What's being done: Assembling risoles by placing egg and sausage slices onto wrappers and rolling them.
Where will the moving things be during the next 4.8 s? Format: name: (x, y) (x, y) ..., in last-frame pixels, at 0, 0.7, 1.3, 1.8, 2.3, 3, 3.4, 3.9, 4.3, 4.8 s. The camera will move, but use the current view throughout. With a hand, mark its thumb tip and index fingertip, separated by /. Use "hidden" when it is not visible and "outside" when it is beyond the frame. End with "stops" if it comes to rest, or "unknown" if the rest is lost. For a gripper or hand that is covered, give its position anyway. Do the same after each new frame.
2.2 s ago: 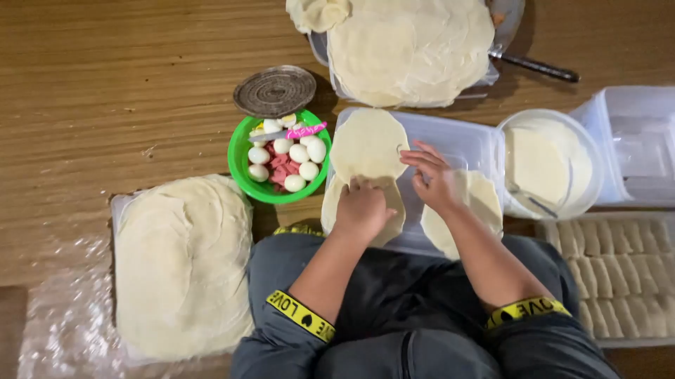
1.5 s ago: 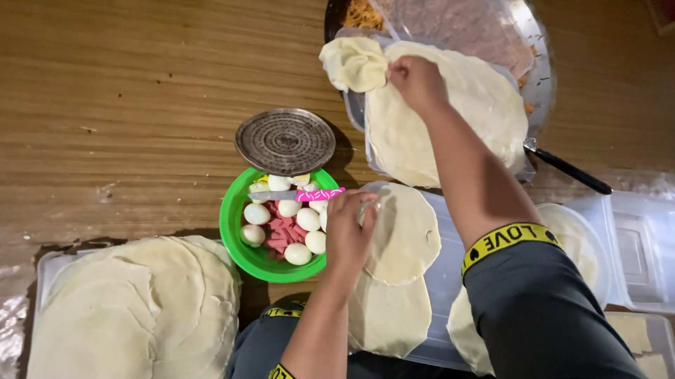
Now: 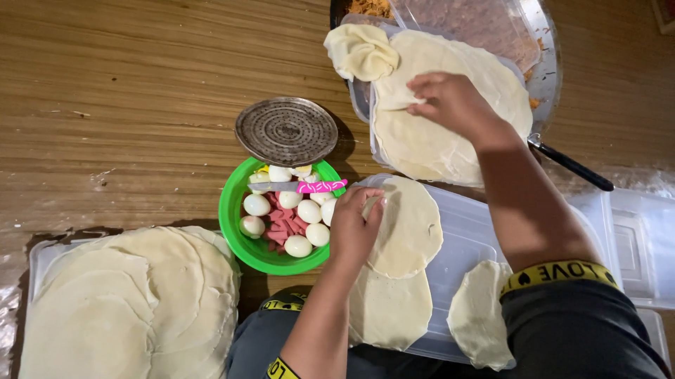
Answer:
round risoles wrapper: (417, 99) (442, 192) (481, 269) (465, 240) (475, 260) stops
left hand: (382, 205)/(380, 195) (456, 238)/(456, 207) (523, 260)/(515, 261) (469, 297)/(463, 286) (436, 262)/(442, 248) (406, 217)/(411, 206) (406, 222)/(410, 209) (410, 219)/(411, 209) (405, 223)/(408, 212) (288, 195)/(266, 178)
right hand: (414, 112)/(413, 96) (484, 242)/(477, 231) (577, 285)/(569, 279) (511, 317)/(508, 302) (579, 202)/(564, 193) (438, 71)/(451, 79) (440, 76)/(452, 80) (446, 68)/(450, 63) (425, 57)/(426, 59) (461, 70)/(455, 63)

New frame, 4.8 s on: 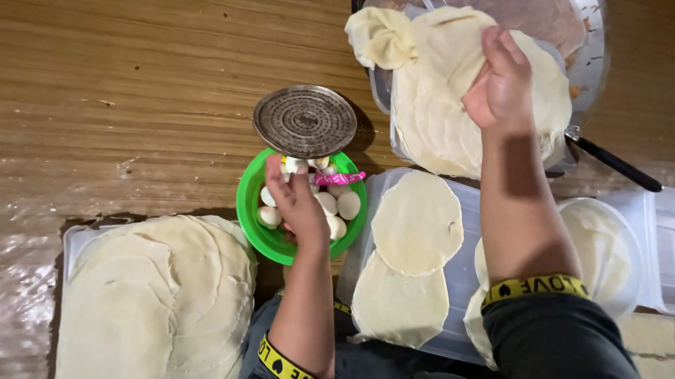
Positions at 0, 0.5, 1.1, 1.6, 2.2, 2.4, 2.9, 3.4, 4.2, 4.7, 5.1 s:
round risoles wrapper: (456, 55) (484, 251) (478, 344) (457, 312) (469, 309) stops
round risoles wrapper: hidden hidden hidden hidden hidden hidden (501, 76) (498, 75) (503, 95) (501, 302) (517, 371)
left hand: (300, 174)/(279, 157) (486, 279)/(481, 221) (514, 370)/(508, 370) outside outside (522, 306)/(517, 278) (454, 215)/(457, 202) (449, 215)/(452, 204) (429, 196)/(435, 192) (502, 289)/(497, 257) outside
right hand: (491, 39)/(484, 32) (537, 248)/(529, 247) outside/(556, 369) (526, 355)/(527, 350) (553, 322)/(554, 320) (584, 216)/(591, 200) (506, 60)/(527, 85) (530, 71)/(535, 74) (460, 71)/(458, 62) (510, 282)/(505, 265) outside/(553, 377)

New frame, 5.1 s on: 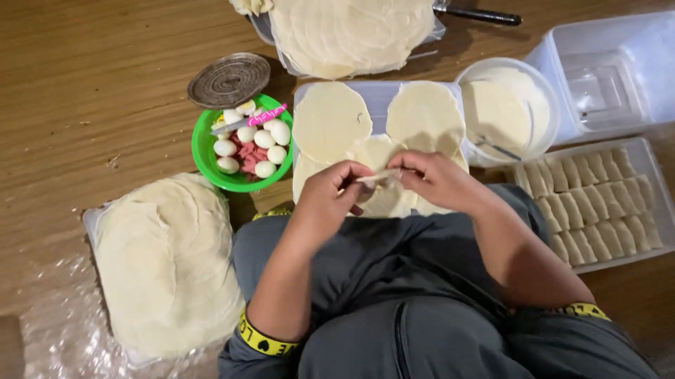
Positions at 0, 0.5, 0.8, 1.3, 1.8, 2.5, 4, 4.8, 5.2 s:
round risoles wrapper: (382, 187) (418, 212) (437, 222) (398, 88) (387, 120) stops
small knife with pink handle: (250, 120) (250, 120) (250, 120) (250, 120) (250, 120) (245, 145) (249, 131) stops
peeled boiled egg: hidden hidden hidden hidden hidden (231, 176) (228, 127) stops
left hand: (359, 184)/(370, 176) (388, 225)/(395, 194) (404, 226)/(403, 218) (389, 111)/(388, 109) (368, 160)/(361, 145) (244, 173)/(242, 174) (229, 140)/(216, 122) (225, 139)/(210, 123) (230, 141)/(217, 127)
right hand: (401, 178)/(395, 174) (453, 205)/(456, 206) (449, 210)/(452, 215) (437, 98)/(438, 101) (406, 174)/(399, 157) (249, 144)/(245, 139) (252, 139)/(236, 119) (247, 140)/(234, 122) (243, 139)/(231, 117)

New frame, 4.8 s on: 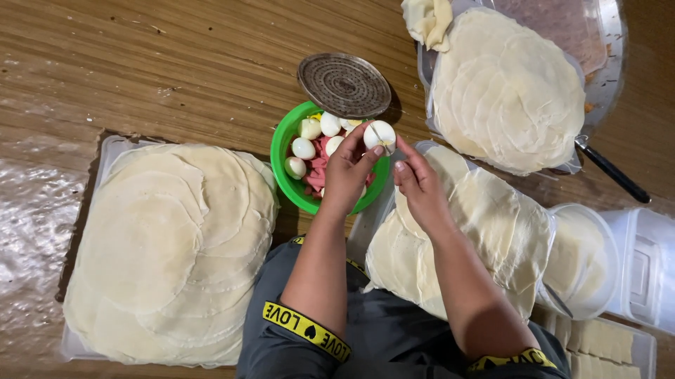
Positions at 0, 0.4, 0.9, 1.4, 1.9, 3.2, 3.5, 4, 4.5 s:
small knife with pink handle: (388, 152) (384, 151) (372, 153) (391, 157) (433, 167) (457, 213) (480, 210) (521, 230) (531, 243)
peeled boiled egg: (380, 137) (380, 138) (310, 130) (336, 121) (417, 144) (436, 187) (446, 170) (502, 203) (499, 228)
boiled egg half: hidden hidden (365, 122) (371, 137) stops
left hand: (380, 150)/(369, 123) (380, 154)/(368, 128) (314, 137)/(309, 128) (329, 129)/(320, 108) (409, 154)/(411, 127) (438, 191)/(431, 181) (445, 171)/(450, 150) (502, 212)/(506, 185) (502, 230)/(501, 209)
right hand: (401, 165)/(397, 138) (399, 162)/(398, 133) (378, 141)/(375, 127) (394, 143)/(385, 135) (441, 177)/(438, 149) (470, 225)/(463, 209) (489, 226)/(487, 201) (524, 245)/(527, 217) (532, 257)/(539, 236)

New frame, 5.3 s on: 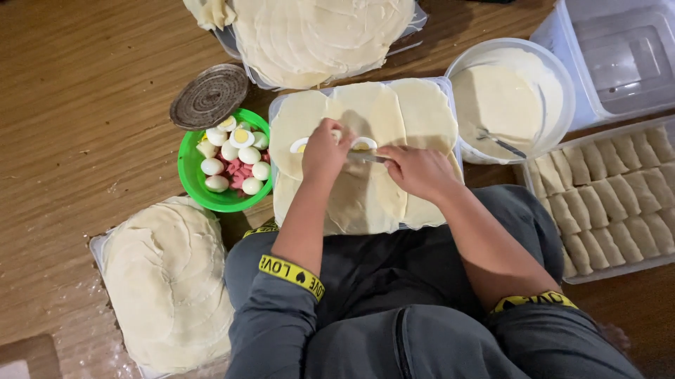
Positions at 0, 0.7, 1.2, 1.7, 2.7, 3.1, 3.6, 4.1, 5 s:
small knife with pink handle: (374, 158) (382, 146) (442, 139) (442, 149) (423, 172) (427, 169) (437, 198) (437, 212) (398, 202)
peeled boiled egg: (335, 136) (359, 134) (367, 126) (404, 133) (397, 148) (396, 149) (402, 186) (395, 180) (384, 186)
left hand: (353, 137)/(341, 132) (362, 142)/(360, 118) (393, 126)/(386, 121) (428, 143)/(416, 140) (409, 161)/(405, 141) (403, 166)/(402, 150) (425, 206)/(414, 189) (420, 191)/(411, 187) (386, 201)/(385, 181)
right hand: (389, 164)/(385, 156) (393, 158)/(381, 136) (456, 146)/(445, 127) (462, 156)/(455, 145) (440, 189)/(429, 166) (444, 187)/(433, 163) (455, 211)/(452, 202) (457, 223)/(449, 209) (412, 222)/(400, 195)

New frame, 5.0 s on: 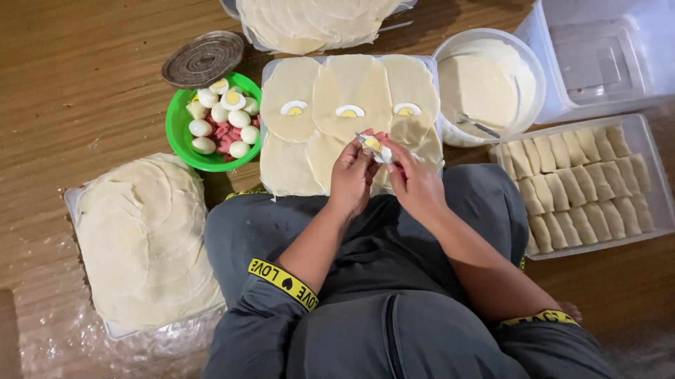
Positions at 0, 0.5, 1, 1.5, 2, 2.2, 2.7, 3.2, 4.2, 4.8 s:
small knife with pink handle: (382, 153) (367, 164) (363, 168) (392, 155) (278, 82) (237, 98) (247, 91) stops
peeled boiled egg: (371, 145) (323, 154) (337, 154) (308, 157) (313, 162) stops
bunch of pink sausage strips: hidden hidden hidden hidden hidden hidden hidden hidden (208, 105) (336, 79)
left hand: (370, 149)/(370, 130) (342, 157)/(331, 147) (345, 163)/(338, 160) (312, 154)/(308, 156) (139, 144)/(131, 151) (115, 151)/(105, 159) (92, 155)/(87, 161) (88, 154)/(82, 157) (160, 105)/(159, 93) (276, 85)/(277, 82)
right hand: (392, 168)/(382, 140) (367, 172)/(370, 162) (369, 179)/(367, 167) (393, 169)/(389, 153) (250, 96)/(227, 75) (212, 100)/(195, 92) (206, 134)/(203, 129) (192, 135)/(200, 136) (212, 107)/(213, 108) (335, 82)/(339, 75)

